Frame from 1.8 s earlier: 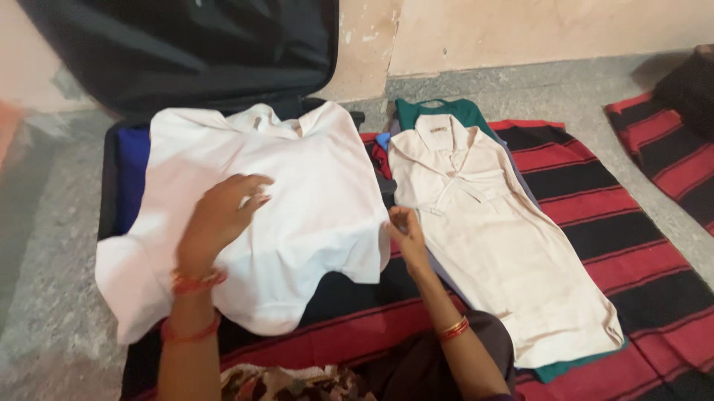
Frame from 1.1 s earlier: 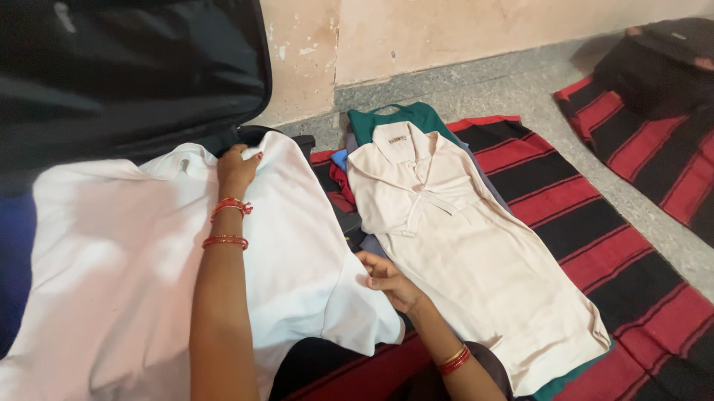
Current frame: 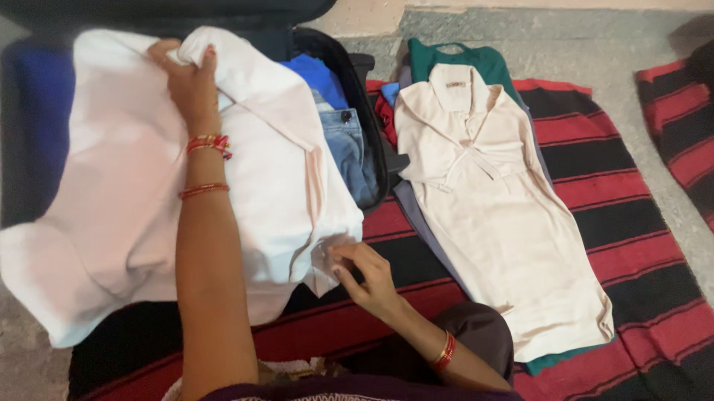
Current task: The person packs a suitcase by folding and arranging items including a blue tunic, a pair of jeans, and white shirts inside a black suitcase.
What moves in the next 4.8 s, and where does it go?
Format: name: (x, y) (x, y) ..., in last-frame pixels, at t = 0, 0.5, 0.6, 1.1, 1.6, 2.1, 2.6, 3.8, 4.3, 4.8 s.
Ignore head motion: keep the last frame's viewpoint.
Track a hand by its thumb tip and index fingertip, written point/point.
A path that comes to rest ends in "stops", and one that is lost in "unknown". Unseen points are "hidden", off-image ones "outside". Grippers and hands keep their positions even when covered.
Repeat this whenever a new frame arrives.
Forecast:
white short-sleeved polo shirt: (184, 178) (182, 180) (183, 180) (179, 173) (182, 172) (184, 182) (192, 187) (236, 184) (208, 192) (201, 189)
left hand: (210, 51)/(180, 43) (226, 57)/(204, 34) (223, 59)/(198, 35) (205, 56)/(171, 45) (210, 61)/(174, 50) (213, 63)/(190, 68) (206, 56)/(185, 58) outside (222, 32)/outside (276, 91)/(274, 94)
right hand: (334, 267)/(332, 251) (309, 278)/(311, 242) (315, 274)/(319, 248) (337, 270)/(338, 262) (325, 260)/(325, 243) (395, 255)/(412, 248) (438, 232)/(449, 229) (448, 259)/(440, 248) (286, 320)/(266, 291) (334, 251)/(347, 234)

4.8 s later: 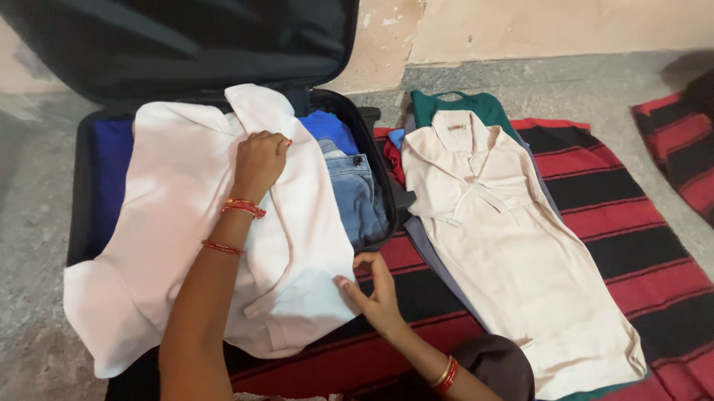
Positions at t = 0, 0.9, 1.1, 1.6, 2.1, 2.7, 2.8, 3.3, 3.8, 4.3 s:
white short-sleeved polo shirt: (223, 228) (224, 238) (232, 232) (233, 221) (259, 226) (265, 240) (264, 238) (259, 218) (270, 221) (264, 219)
left hand: (287, 141)/(285, 144) (298, 145)/(314, 137) (320, 139)/(314, 135) (303, 102)/(294, 96) (359, 126)/(354, 120) (286, 142)/(285, 122) (282, 128)/(278, 113) (269, 96)/(261, 92) (291, 94)/(283, 94) (288, 110)/(279, 85)
right hand: (343, 279)/(354, 263) (334, 335)/(330, 315) (336, 330)/(337, 316) (351, 315)/(344, 287) (364, 302)/(359, 295) (369, 270)/(358, 271) stops

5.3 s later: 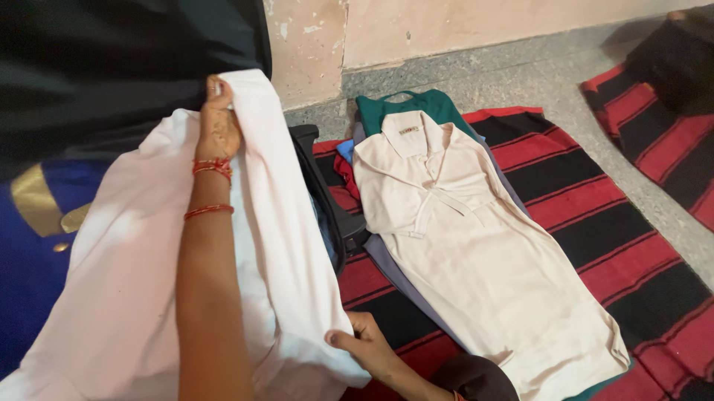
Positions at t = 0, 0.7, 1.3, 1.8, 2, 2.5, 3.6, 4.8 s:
white short-sleeved polo shirt: (190, 267) (211, 280) (211, 283) (204, 284) (210, 287) (214, 287) (208, 274) (215, 271)
left hand: (236, 92)/(227, 81) (182, 122)/(175, 117) (183, 165)/(136, 160) (185, 178)/(183, 166) (200, 189)/(190, 168) (195, 186)/(169, 176) (40, 258)/(7, 244) (76, 369)/(89, 339)
right hand: (329, 336)/(319, 334) (330, 329)/(321, 328) (331, 328)/(320, 322) (328, 324)/(318, 321) (329, 322)/(319, 317) (329, 322)/(321, 318) (327, 302)/(320, 294) (329, 295)/(322, 293)

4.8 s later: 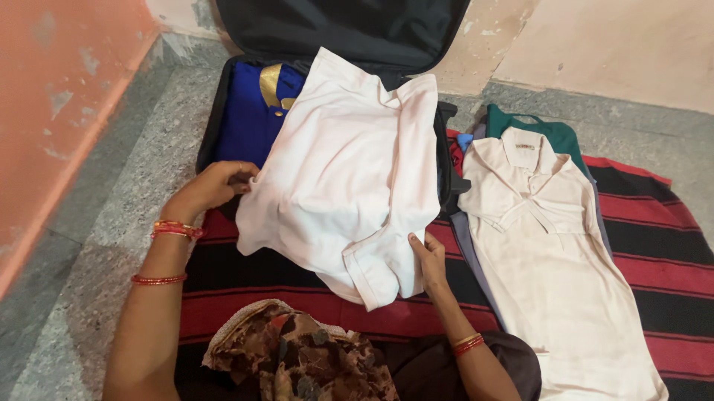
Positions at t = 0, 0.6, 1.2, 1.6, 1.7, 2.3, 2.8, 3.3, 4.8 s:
white short-sleeved polo shirt: (346, 176) (349, 172) (357, 172) (359, 168) (361, 165) (359, 167) (359, 167) (349, 169) (351, 173)
left hand: (247, 192)/(261, 178) (289, 170)/(273, 155) (330, 211)/(341, 194) (353, 199)/(359, 192) (367, 196)/(371, 188) (376, 215)/(380, 185) (302, 201)/(316, 186) (311, 216)/(326, 201) (297, 246)/(299, 228)
right hand: (411, 236)/(405, 234) (410, 236)/(407, 232) (409, 237)/(414, 233) (408, 235)/(413, 231) (408, 233)/(413, 229) (409, 233)/(418, 224) (375, 250)/(370, 238) (358, 264)/(351, 255) (366, 255)/(358, 232)

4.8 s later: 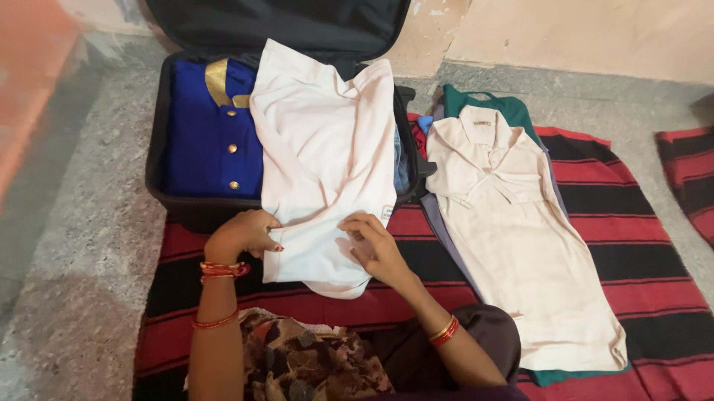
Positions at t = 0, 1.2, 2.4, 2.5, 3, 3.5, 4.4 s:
white short-sleeved polo shirt: (326, 169) (334, 167) (342, 178) (344, 178) (342, 171) (348, 169) (340, 178)
left hand: (278, 250)/(277, 231) (279, 72)/(284, 54) (339, 105)/(323, 88) (339, 109)/(331, 90) (304, 54)/(298, 53) (337, 107)/(337, 86) (306, 72)/(303, 42)
right hand: (352, 251)/(341, 229) (340, 233)/(335, 214) (345, 234)/(343, 227) (345, 234)/(343, 227) (342, 233)/(341, 227) (345, 226)/(343, 220) (324, 97)/(325, 81)

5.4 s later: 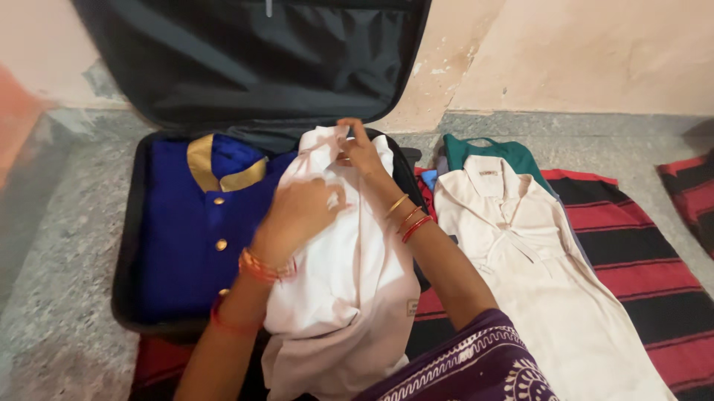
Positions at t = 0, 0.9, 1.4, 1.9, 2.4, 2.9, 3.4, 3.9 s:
left hand: (342, 205)/(333, 198) (319, 264)/(307, 247) (336, 270)/(335, 259) (331, 275)/(334, 268) (332, 273)/(333, 266) (325, 270)/(328, 266) (330, 268)/(333, 260) (298, 302)/(302, 298)
right hand: (339, 141)/(339, 131) (341, 165)/(335, 139) (344, 163)/(338, 141) (314, 148)/(307, 142) (320, 123)/(314, 103) (359, 165)/(354, 150) (380, 328)/(366, 296) (379, 349)/(372, 321)

